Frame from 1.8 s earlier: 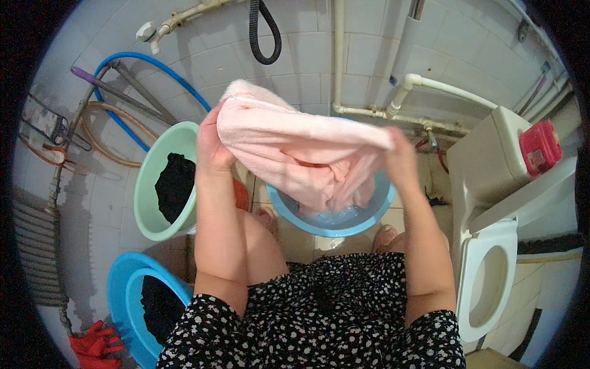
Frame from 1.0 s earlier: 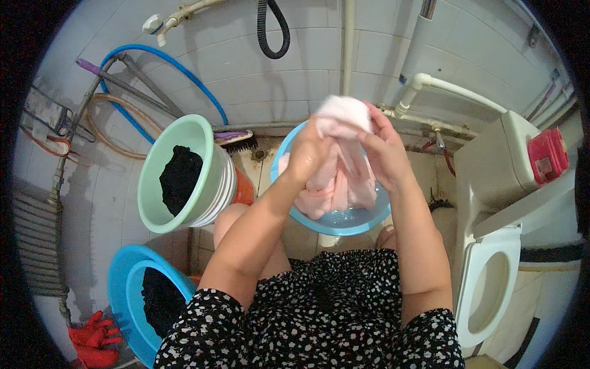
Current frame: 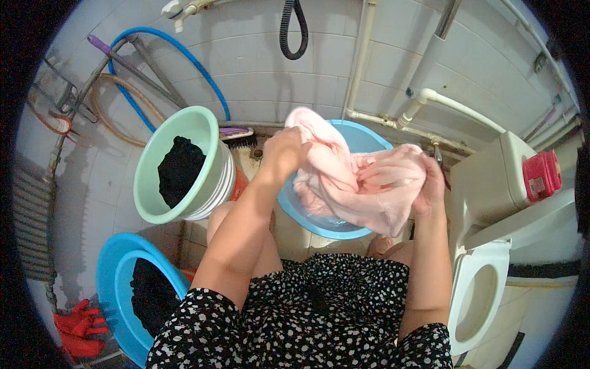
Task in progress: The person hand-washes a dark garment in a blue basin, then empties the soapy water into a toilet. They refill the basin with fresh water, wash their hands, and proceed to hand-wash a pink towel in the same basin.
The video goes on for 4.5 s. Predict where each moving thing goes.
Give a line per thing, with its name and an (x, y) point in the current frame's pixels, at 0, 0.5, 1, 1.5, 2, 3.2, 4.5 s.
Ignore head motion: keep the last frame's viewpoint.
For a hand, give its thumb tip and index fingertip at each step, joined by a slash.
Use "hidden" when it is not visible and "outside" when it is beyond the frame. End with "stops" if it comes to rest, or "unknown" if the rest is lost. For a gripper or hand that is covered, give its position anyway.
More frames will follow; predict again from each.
pink towel: (355, 180) (362, 178) (338, 174) (328, 178) (352, 174) (332, 182) (350, 165)
left hand: (311, 143)/(303, 132) (349, 135)/(356, 143) (335, 117)/(349, 127) (296, 133)/(297, 128) (323, 147)/(325, 135) (323, 150)/(334, 148) (329, 141)/(332, 124)
right hand: (420, 156)/(403, 147) (404, 157)/(405, 143) (352, 180)/(347, 176) (353, 183)/(353, 178) (410, 131)/(410, 124) (342, 176)/(341, 172) (429, 139)/(418, 134)

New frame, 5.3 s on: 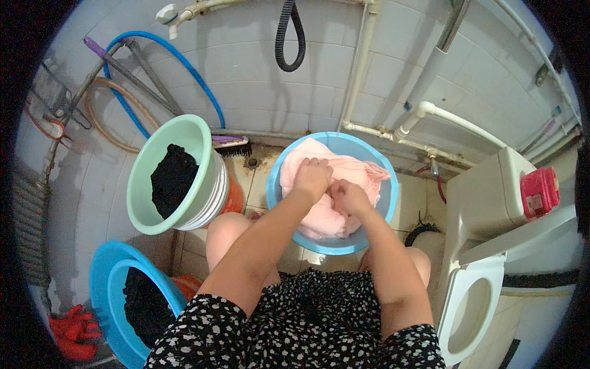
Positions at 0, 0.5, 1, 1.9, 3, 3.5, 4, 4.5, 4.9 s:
pink towel: (332, 184) (329, 187) (317, 177) (329, 189) (340, 188) (336, 195) (316, 175) (332, 176) (332, 197)
left hand: (326, 178)/(324, 174) (310, 125)/(320, 130) (270, 107)/(280, 106) (319, 209)/(318, 206) (325, 192)/(322, 192) (326, 165)/(328, 165) (258, 94)/(264, 93) (270, 116)/(273, 113) (294, 164)/(297, 160)
right hand: (336, 195)/(335, 194) (355, 191)/(360, 182) (358, 171)/(356, 161) (350, 178)/(352, 167) (415, 149)/(415, 138) (348, 200)/(350, 192) (337, 208)/(340, 198) (445, 145)/(438, 138) (365, 238)/(361, 226)

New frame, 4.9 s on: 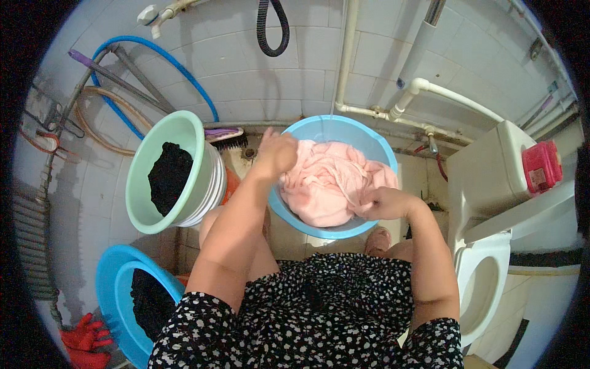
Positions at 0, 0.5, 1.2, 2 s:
pink towel: (330, 180) (345, 180) (339, 182) (340, 164)
left hand: (289, 150)/(292, 146) (325, 149)/(323, 138) (320, 160)/(322, 154) (252, 103)/(261, 97)
right hand: (367, 220)/(362, 208) (414, 169)/(414, 159) (383, 179)/(384, 169) (450, 143)/(449, 139)

